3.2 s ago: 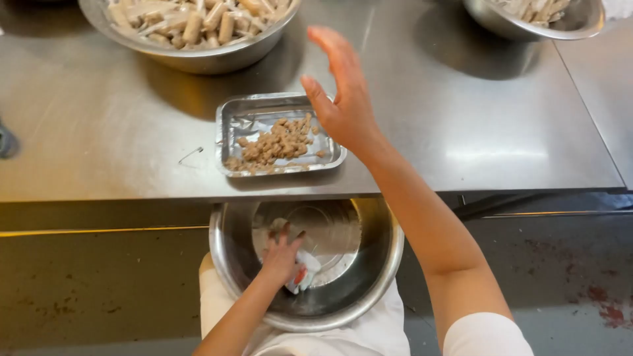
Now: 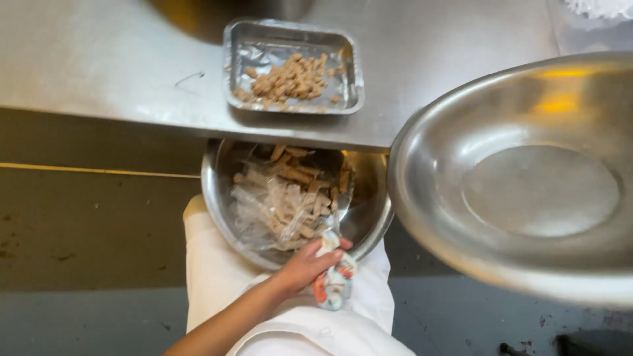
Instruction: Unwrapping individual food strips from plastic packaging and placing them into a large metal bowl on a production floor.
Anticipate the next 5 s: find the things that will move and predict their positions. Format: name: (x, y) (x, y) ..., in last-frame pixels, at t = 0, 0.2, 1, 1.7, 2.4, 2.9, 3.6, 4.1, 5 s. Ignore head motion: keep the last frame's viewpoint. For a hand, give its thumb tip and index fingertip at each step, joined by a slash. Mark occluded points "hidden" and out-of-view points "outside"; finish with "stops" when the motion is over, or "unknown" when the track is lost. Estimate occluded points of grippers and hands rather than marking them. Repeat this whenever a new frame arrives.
white and orange patterned cloth: (333, 275) (346, 251) (338, 194) (328, 232) stops
food strip in clear wrapper: hidden hidden hidden (336, 169) (330, 213) (367, 213) (422, 211) (404, 226) (341, 197)
left hand: (341, 253)/(349, 247) (337, 240)/(341, 236) (331, 216)/(322, 199) (321, 211)/(322, 201) (304, 171)/(306, 160) (339, 221)/(337, 217) (326, 131)/(330, 92) (353, 254)/(373, 218) (342, 192)/(345, 185)

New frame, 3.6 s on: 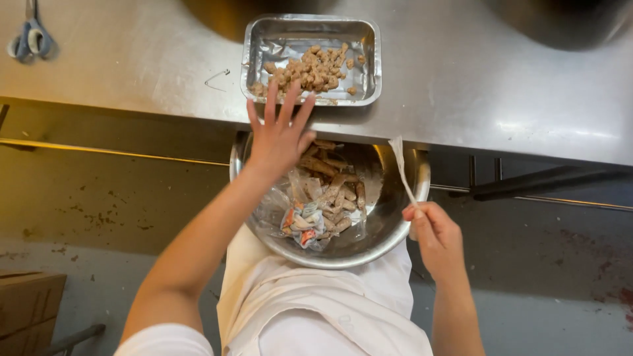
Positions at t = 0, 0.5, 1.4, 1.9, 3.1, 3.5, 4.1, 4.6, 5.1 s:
white and orange patterned cloth: (304, 224) (304, 224) (304, 224) (304, 224) hidden (305, 230) (295, 211) (269, 180) (269, 180)
food strip in clear wrapper: (412, 213) (314, 221) (326, 196) (309, 210) (324, 221) (343, 232) (305, 215) (296, 43) hidden
food strip in clear wrapper: hidden hidden hidden hidden hidden hidden hidden (362, 197) (332, 182)
left hand: (317, 131)/(312, 92) (295, 249)/(316, 215) (319, 190)/(325, 183) (309, 187)/(316, 200) (318, 220)/(318, 220) (303, 228)/(304, 216) (294, 200)/(294, 200) (291, 101)/(277, 50) (329, 165)/(338, 166)
right hand: (419, 213)/(407, 218) (359, 273)/(334, 236) (324, 206)/(324, 205) (318, 202)/(317, 200) (328, 222)/(322, 214) (342, 217)/(334, 220) (313, 223)/(308, 227) (375, 220)/(370, 224) (334, 186)/(327, 185)

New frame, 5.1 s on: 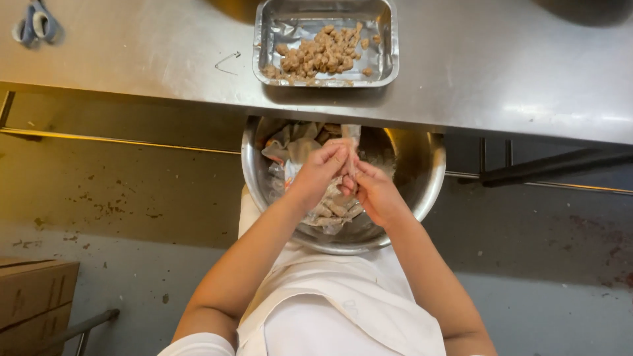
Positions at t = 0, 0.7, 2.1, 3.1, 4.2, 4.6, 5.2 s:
food strip in clear wrapper: (349, 163) (348, 205) (340, 192) (340, 208) (300, 164) hidden hidden
left hand: (347, 145)/(356, 147) (341, 195)/(352, 180) (336, 163)/(339, 171) (337, 205)/(336, 202) (286, 157)/(273, 154) (311, 138)/(309, 130) (342, 146)/(347, 159)
right hand: (351, 167)/(345, 166) (346, 192)/(338, 200) (350, 175)/(348, 175) (342, 207)/(340, 200) (313, 176)/(307, 178) (344, 205)/(347, 200) (352, 184)/(347, 193)

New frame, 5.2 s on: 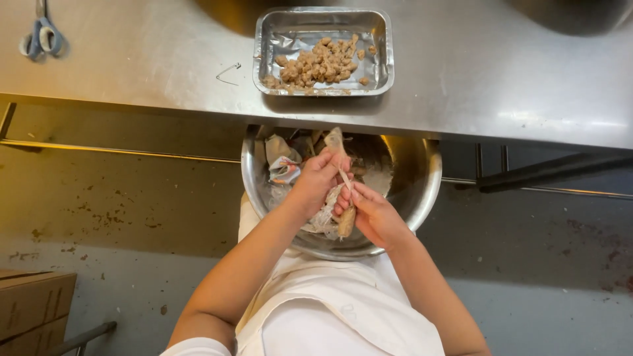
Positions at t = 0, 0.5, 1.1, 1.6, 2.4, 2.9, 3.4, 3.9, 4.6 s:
white and orange patterned cloth: (282, 162) (282, 162) (282, 162) (282, 162) (282, 162) (282, 162) (282, 162) (300, 170) (287, 179)
food strip in clear wrapper: (346, 213) (350, 208) (435, 205) (358, 185) (349, 190) (338, 206) (335, 210) (335, 209) hidden
left hand: (340, 154)/(345, 165) (342, 199)/(355, 182) (339, 91)/(340, 95) (357, 182)/(365, 185) (344, 199)/(346, 199) (335, 204)/(332, 203) (330, 208)/(328, 210) (318, 199)/(318, 182) (316, 209)/(325, 193)
right hand: (350, 190)/(346, 199) (349, 197)/(340, 205) (449, 215)/(437, 227) (356, 181)/(361, 189) (351, 200)/(350, 196) (343, 205)/(342, 196) (341, 212)/(336, 209) (327, 192)/(324, 198) (340, 201)/(328, 192)

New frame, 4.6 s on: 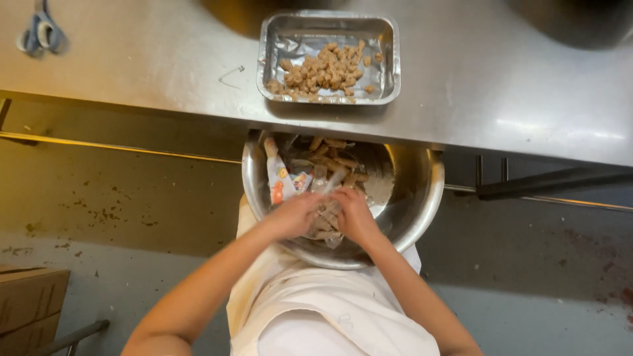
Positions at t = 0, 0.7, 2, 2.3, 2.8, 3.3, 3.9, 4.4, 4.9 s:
food strip in clear wrapper: (332, 185) (345, 210) (433, 212) (412, 213) (392, 206) (340, 189) (353, 196) (337, 232) (334, 235)
left hand: (317, 217)/(327, 201) (334, 147)/(341, 158) (334, 132)/(354, 105) (288, 125)/(282, 86) (299, 139)/(306, 124) (346, 198)/(346, 212) (348, 213)/(349, 204) (335, 230)/(336, 224) (330, 209)/(332, 207)
right hand: (341, 209)/(329, 199) (350, 193)/(340, 200) (438, 212)/(425, 220) (411, 217)/(401, 222) (394, 213)/(387, 217) (360, 178)/(356, 179) (354, 207)/(353, 202) (339, 228)/(343, 219) (330, 222)/(324, 220)

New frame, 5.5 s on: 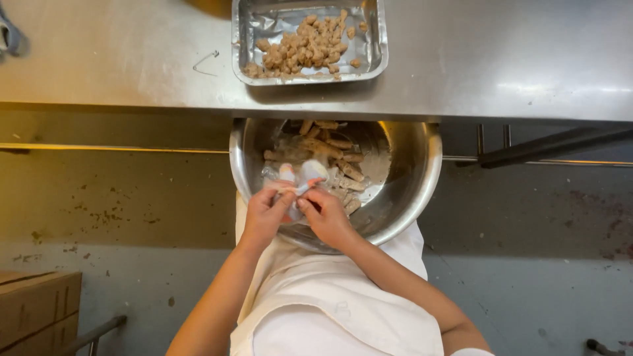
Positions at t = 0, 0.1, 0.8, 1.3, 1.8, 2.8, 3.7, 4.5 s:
white and orange patterned cloth: (301, 182) (303, 180) (270, 195) stops
food strip in clear wrapper: hidden hidden hidden (341, 224) (342, 218) (424, 193) (338, 194) (328, 214)
left hand: (293, 193)/(295, 194) (284, 193)/(288, 199) (280, 92)/(261, 36) (352, 181)/(350, 170) (286, 145)/(297, 148) (291, 65)/(291, 67) (330, 182)/(338, 185) (325, 211)/(326, 206)
right hand: (299, 200)/(296, 205) (297, 207)/(294, 212) (337, 192)/(345, 197) (328, 195)/(328, 206) (343, 206)/(336, 215) (430, 197)/(415, 208) (333, 195)/(331, 189) (329, 211)/(331, 205)

